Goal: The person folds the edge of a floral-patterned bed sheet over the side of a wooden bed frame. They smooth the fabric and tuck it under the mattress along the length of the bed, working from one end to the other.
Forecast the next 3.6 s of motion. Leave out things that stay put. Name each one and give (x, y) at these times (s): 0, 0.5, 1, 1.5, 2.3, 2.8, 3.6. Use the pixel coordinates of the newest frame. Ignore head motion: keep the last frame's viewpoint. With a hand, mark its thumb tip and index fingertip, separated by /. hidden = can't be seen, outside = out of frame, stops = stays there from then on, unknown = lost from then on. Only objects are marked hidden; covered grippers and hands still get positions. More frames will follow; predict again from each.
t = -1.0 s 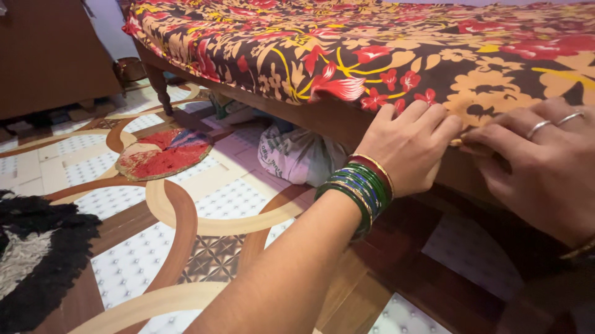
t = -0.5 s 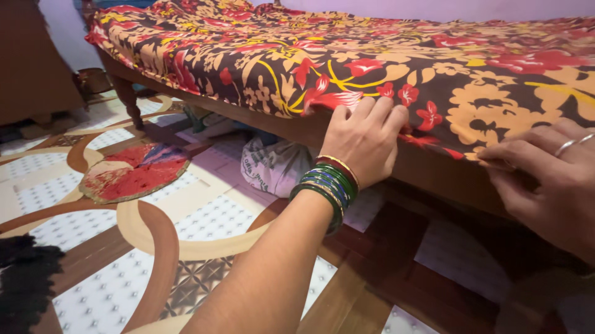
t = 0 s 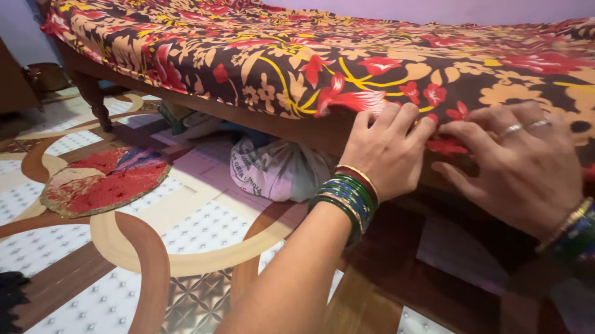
floral bed sheet: (339, 56) (330, 59) (340, 59) (360, 62) (357, 57) (325, 52) (304, 57)
left hand: (415, 150)/(425, 124) (410, 160)/(418, 118) (400, 149)/(410, 114) (398, 121)/(413, 98) (392, 125)/(399, 111) (381, 133)/(392, 116) (358, 113)/(368, 92)
right hand: (447, 166)/(460, 132) (437, 145)/(436, 137) (441, 146)/(445, 137) (455, 147)/(454, 142) (426, 157)/(443, 119) (414, 137)/(415, 121) (407, 139)/(408, 110)

